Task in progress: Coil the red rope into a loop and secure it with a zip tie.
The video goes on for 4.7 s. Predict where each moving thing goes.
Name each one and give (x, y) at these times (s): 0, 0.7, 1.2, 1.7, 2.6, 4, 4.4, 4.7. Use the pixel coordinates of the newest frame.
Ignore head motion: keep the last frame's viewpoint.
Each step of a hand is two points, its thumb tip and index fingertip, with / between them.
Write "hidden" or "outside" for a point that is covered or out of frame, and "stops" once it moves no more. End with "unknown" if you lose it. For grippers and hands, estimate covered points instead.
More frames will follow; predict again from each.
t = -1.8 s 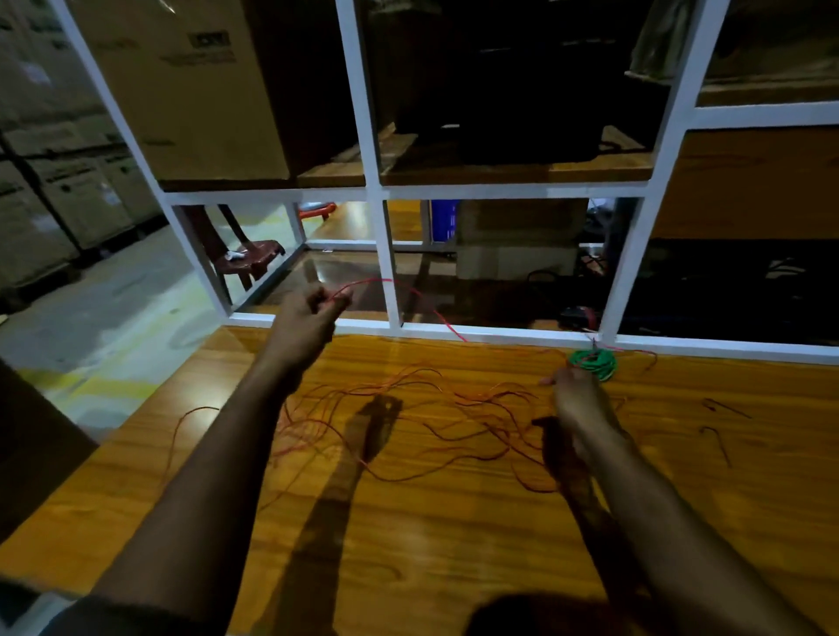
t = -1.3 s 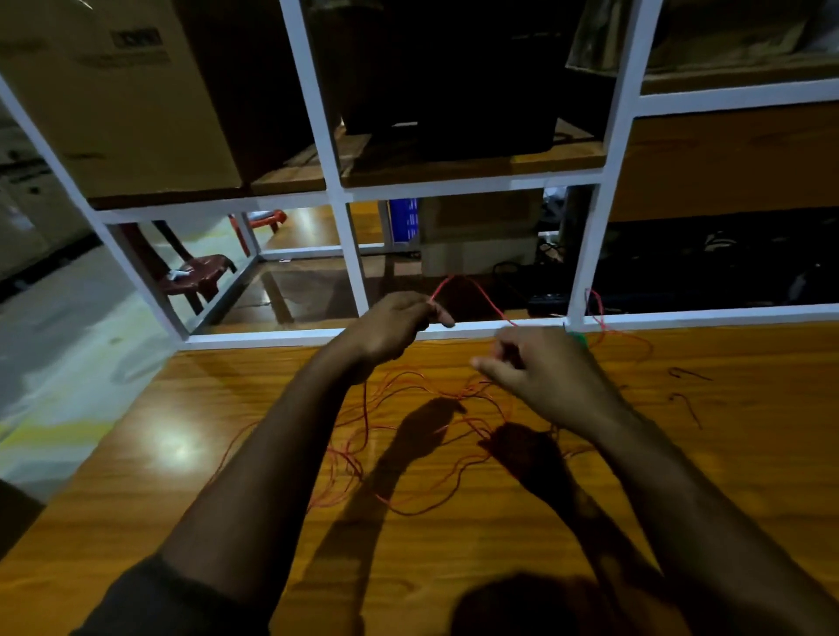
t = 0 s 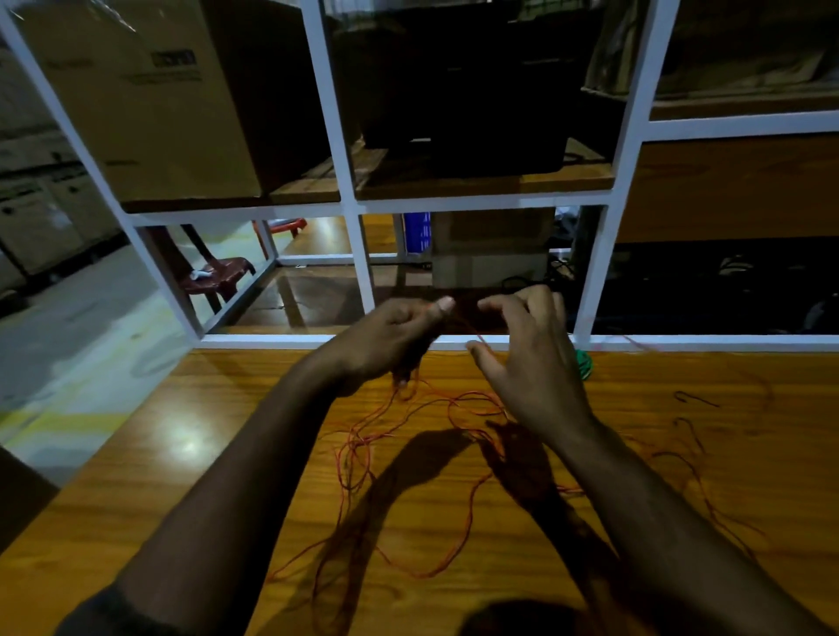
thin red rope: (439, 361) (481, 323) (514, 341) (541, 393) (569, 365) (604, 372) (524, 359) (512, 366)
left hand: (446, 297)/(434, 341) (416, 307)/(406, 324) (483, 329)/(511, 314) (522, 337)/(545, 357) (544, 295)/(561, 316) (593, 356)/(603, 416) (505, 314)/(518, 327) (503, 342)/(516, 377)
right hand: (472, 342)/(488, 298) (561, 338)/(544, 358) (569, 354)/(556, 374) (556, 409)/(564, 429) (590, 403)/(574, 401) (630, 331)/(622, 346) (547, 419)/(532, 430) (533, 372)/(533, 397)

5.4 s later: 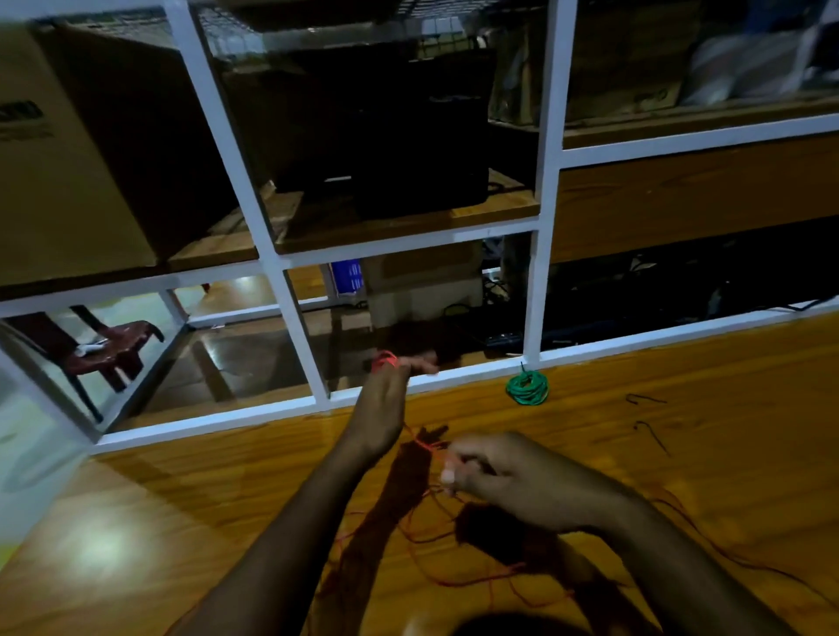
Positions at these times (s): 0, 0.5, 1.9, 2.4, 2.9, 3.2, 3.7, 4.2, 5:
thin red rope: (396, 374) (421, 386) (525, 396) (434, 372) (433, 389) (438, 364) (522, 429) (424, 364) (396, 323)
left hand: (408, 362)/(438, 378) (410, 337)/(409, 360) (514, 373)/(517, 416) (448, 360)/(470, 356) (464, 381)/(434, 425) (455, 349)/(453, 394) (530, 415)/(503, 447) (433, 346)/(470, 360) (400, 309)/(429, 304)
right hand: (440, 462)/(445, 487) (480, 401)/(476, 438) (525, 380)/(529, 399) (496, 477)/(484, 466) (500, 433)/(484, 423) (480, 440)/(469, 447) (588, 320)/(570, 339) (496, 431)/(490, 442) (480, 444)/(480, 471)

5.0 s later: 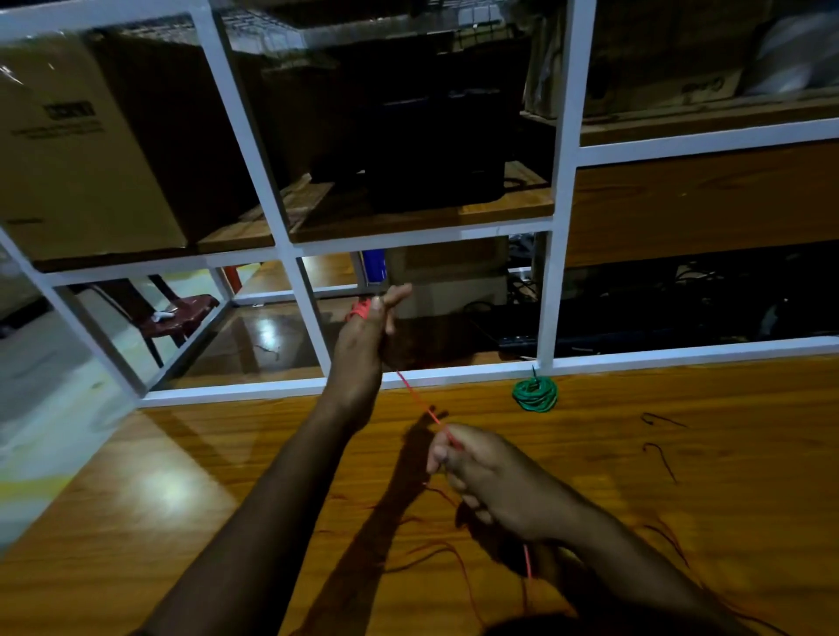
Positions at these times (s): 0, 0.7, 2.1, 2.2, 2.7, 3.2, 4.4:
thin red rope: (367, 316) (413, 340) (461, 372) (429, 327) (430, 367) (416, 333) (431, 387)
left hand: (376, 303)/(410, 300) (384, 310)/(428, 320) (444, 338)/(421, 370) (396, 291)/(389, 323) (436, 351)/(430, 412) (385, 300)/(374, 330) (424, 358)/(405, 380)
right hand: (433, 442)/(430, 468) (445, 428)/(439, 457) (490, 337)/(485, 369) (465, 361)/(463, 395) (482, 350)/(475, 357) (462, 389)/(448, 405) (493, 365)/(481, 356)

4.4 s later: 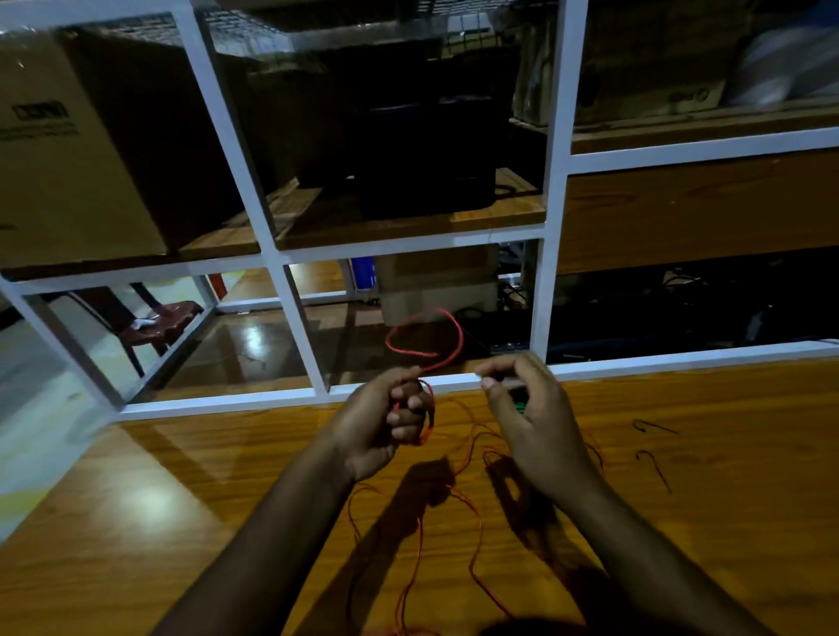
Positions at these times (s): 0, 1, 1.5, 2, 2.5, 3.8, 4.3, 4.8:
thin red rope: (425, 400) (418, 383) (454, 398) (431, 391) (425, 400) (459, 419) (463, 428) (505, 437)
left hand: (417, 370)/(398, 393) (433, 369)/(439, 419) (447, 369)/(431, 414) (410, 352)/(399, 398) (406, 351)/(438, 379) (448, 386)/(438, 422) unknown
right hand: (488, 377)/(476, 368) (459, 449)/(459, 469) (490, 380)/(485, 393) (471, 398)/(449, 378) (446, 433)/(428, 430) (478, 405)/(456, 374) (484, 407)/(471, 387) (512, 412)/(500, 392)

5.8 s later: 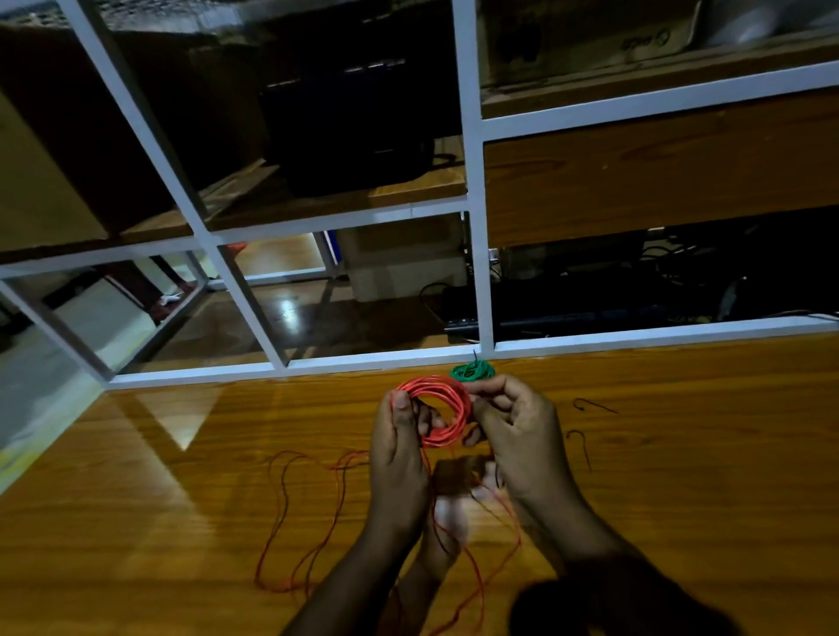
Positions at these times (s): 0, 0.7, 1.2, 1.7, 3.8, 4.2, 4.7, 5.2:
thin red rope: (434, 410) (446, 418) (414, 431) (422, 430) (589, 451) (578, 468) (556, 468) (540, 449)
left hand: (406, 398)/(437, 404) (427, 423)/(436, 413) (408, 411)/(432, 424) (414, 409)/(442, 419) (565, 427)/(584, 433) (561, 442)/(570, 453) (540, 441)/(547, 451) (519, 438)/(534, 442)
right hand: (473, 394)/(465, 391) (455, 405)/(450, 387) (422, 413)/(427, 389) (437, 411)/(437, 385) (589, 422)/(568, 407) (579, 441)/(583, 427) (585, 437)/(575, 440) (593, 416)/(590, 393)

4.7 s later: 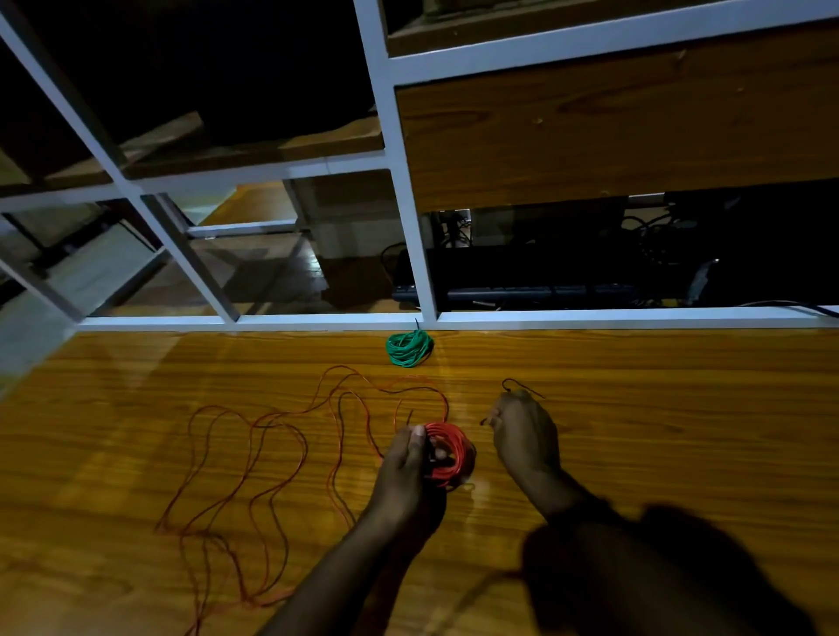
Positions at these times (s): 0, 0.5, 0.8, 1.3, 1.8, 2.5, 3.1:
thin red rope: (443, 451) (430, 431) (419, 429) (383, 424) (393, 429) stops
black zip tie: (488, 420) (473, 417) (446, 417) (397, 431) (399, 433) (402, 423) (404, 400)
left hand: (429, 423)/(442, 433) (408, 418)/(428, 422) (394, 416)/(416, 423) (366, 409)/(389, 419) (376, 412)/(401, 422) (382, 417)/(407, 424) (383, 424)/(402, 421)
right hand: (504, 419)/(493, 421) (482, 404)/(484, 379) (449, 422)/(447, 415) (398, 430)/(403, 430) (406, 437)/(409, 427) (408, 435)/(406, 429) (411, 417)/(429, 384)

